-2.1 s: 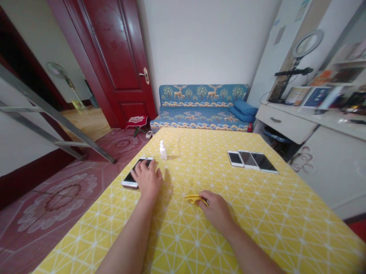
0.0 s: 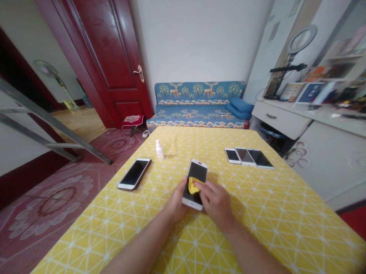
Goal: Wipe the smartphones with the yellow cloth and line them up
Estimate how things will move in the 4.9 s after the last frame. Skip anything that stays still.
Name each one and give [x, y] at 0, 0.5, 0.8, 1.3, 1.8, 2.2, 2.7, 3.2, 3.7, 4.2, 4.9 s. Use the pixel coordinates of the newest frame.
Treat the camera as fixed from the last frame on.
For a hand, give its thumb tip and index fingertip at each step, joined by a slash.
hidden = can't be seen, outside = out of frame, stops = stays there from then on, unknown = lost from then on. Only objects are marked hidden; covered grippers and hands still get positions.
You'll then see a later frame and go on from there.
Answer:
yellow cloth: [194, 185] [209, 171] [185, 198] [203, 177] [183, 199] [197, 188] [214, 177] [219, 173] [190, 193] [187, 188] [201, 214]
white smartphone with pink back: [195, 183] [204, 198] [198, 184] [203, 195] [191, 179] [187, 176] [197, 191] [198, 194] [190, 185] [197, 189] [195, 180]
left hand: [188, 177]/[198, 182] [198, 182]/[216, 204] [179, 174]/[199, 189] [196, 182]/[211, 201] [175, 173]/[197, 185] [180, 174]/[189, 174] [196, 183]/[201, 178] [199, 198]/[211, 199] [186, 180]/[202, 181] [192, 177]/[204, 187] [193, 182]/[186, 166]
right hand: [203, 189]/[195, 184] [217, 179]/[211, 168] [195, 204]/[184, 196] [211, 180]/[202, 172] [193, 204]/[180, 195] [207, 193]/[196, 184] [220, 184]/[212, 173] [222, 179]/[216, 175] [200, 197]/[189, 188] [196, 192]/[187, 181] [200, 187]/[203, 173]

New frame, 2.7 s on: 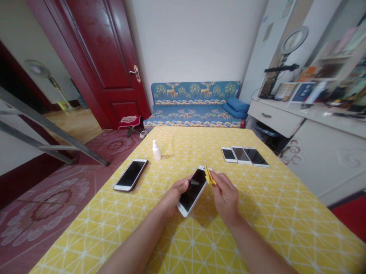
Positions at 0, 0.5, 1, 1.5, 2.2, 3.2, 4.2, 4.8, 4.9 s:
yellow cloth: [210, 177] [215, 172] [187, 193] [184, 188] [198, 213] [198, 213] [195, 213] [188, 203] [189, 202]
white smartphone with pink back: [193, 190] [194, 194] [186, 184] [193, 189] [192, 180] [270, 184] [273, 182] stops
left hand: [192, 182]/[198, 177] [195, 198]/[207, 198] [183, 180]/[198, 180] [189, 177]/[200, 187] [190, 182]/[183, 166] [204, 195]/[207, 187] [201, 190]/[203, 184] [196, 184]/[198, 180] [196, 184]/[198, 180]
right hand: [216, 183]/[209, 172] [218, 178]/[212, 174] [197, 196]/[186, 188] [193, 191]/[183, 181] [196, 186]/[200, 172] [264, 186]/[272, 181] [197, 210]/[198, 200] [191, 204]/[184, 196] [191, 203]/[183, 196]

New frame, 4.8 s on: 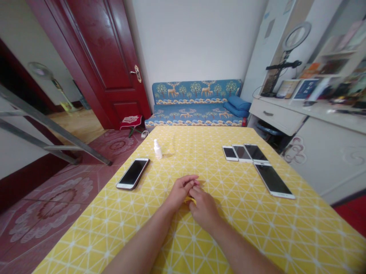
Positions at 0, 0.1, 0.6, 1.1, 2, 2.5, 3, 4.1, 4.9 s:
yellow cloth: [189, 200] [190, 200] [191, 200] [189, 201] [191, 197] [214, 182] [184, 195] [191, 191] [190, 193]
white smartphone in brown case: [133, 174] [133, 174] [133, 174] [133, 174] [170, 174] [192, 174] [192, 176] [201, 185] [192, 179]
left hand: [197, 181]/[199, 178] [197, 182]/[199, 178] [197, 182]/[199, 178] [188, 180]/[192, 176] unknown
right hand: [192, 201]/[185, 194] [192, 201]/[185, 194] [191, 201]/[184, 195] [191, 201]/[187, 201] [190, 197]/[189, 198] [215, 175]/[214, 178] [192, 195]/[183, 195] [199, 191]/[188, 191] [200, 198]/[189, 195]

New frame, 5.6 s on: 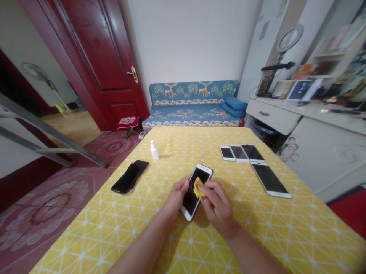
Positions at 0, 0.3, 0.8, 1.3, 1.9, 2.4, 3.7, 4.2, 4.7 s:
yellow cloth: [198, 187] [205, 183] [221, 178] [177, 202] [179, 225] [189, 238] [189, 238] [182, 236] [182, 237]
white smartphone in brown case: [196, 192] [201, 194] [201, 198] [189, 185] [178, 177] [204, 187] [253, 178] stops
left hand: [193, 180]/[197, 176] [205, 200]/[205, 177] [195, 193]/[215, 193] [186, 180]/[200, 184] [182, 177]/[174, 166] [195, 184]/[194, 174] [199, 187]/[199, 182] [143, 173]/[132, 165] [145, 179]/[127, 175]
right hand: [207, 196]/[198, 187] [212, 191]/[204, 182] [224, 177]/[220, 172] [187, 202]/[175, 200] [186, 221]/[188, 228] [197, 201]/[195, 180] [234, 175]/[230, 169] [183, 255]/[175, 218] [185, 253]/[176, 222]

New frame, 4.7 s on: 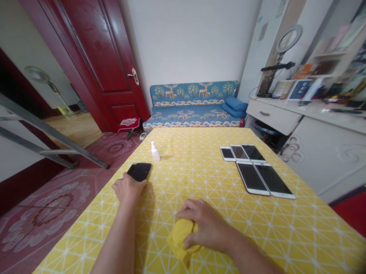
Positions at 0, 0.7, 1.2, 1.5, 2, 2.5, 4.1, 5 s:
yellow cloth: [182, 237] [213, 187] [188, 195] [191, 186] [203, 178] [189, 185] [191, 186] [189, 192]
black smartphone: [135, 176] [183, 182] [187, 181] [190, 187] [199, 206] [195, 193] [193, 190] [177, 185]
left hand: [145, 180]/[128, 176] [184, 180]/[186, 177] [180, 176]/[196, 182] [183, 177]/[196, 183] [196, 185]/[210, 197] [185, 179]/[203, 191] [193, 188]/[195, 196] [176, 181]/[187, 174]
right hand: [186, 254]/[177, 222] [212, 180]/[214, 181] [188, 207]/[184, 196] [193, 195]/[187, 187] [205, 186]/[200, 175] [195, 199]/[184, 191] [199, 202]/[188, 188] [198, 204]/[186, 194]

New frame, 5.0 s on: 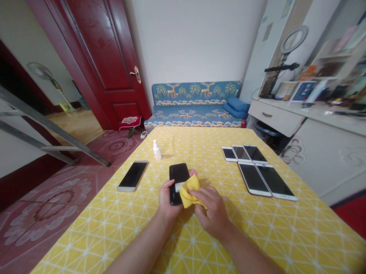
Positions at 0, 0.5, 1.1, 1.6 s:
yellow cloth: [192, 191] [184, 237] stops
black smartphone: [180, 183] [187, 178] [211, 183] [232, 176]
left hand: [178, 179]/[189, 173] [187, 176]/[184, 167] [207, 196]/[203, 176] [200, 189]/[200, 180]
right hand: [200, 203]/[188, 193] [194, 198]/[193, 193] [209, 192]/[211, 179] [224, 181]/[228, 171]

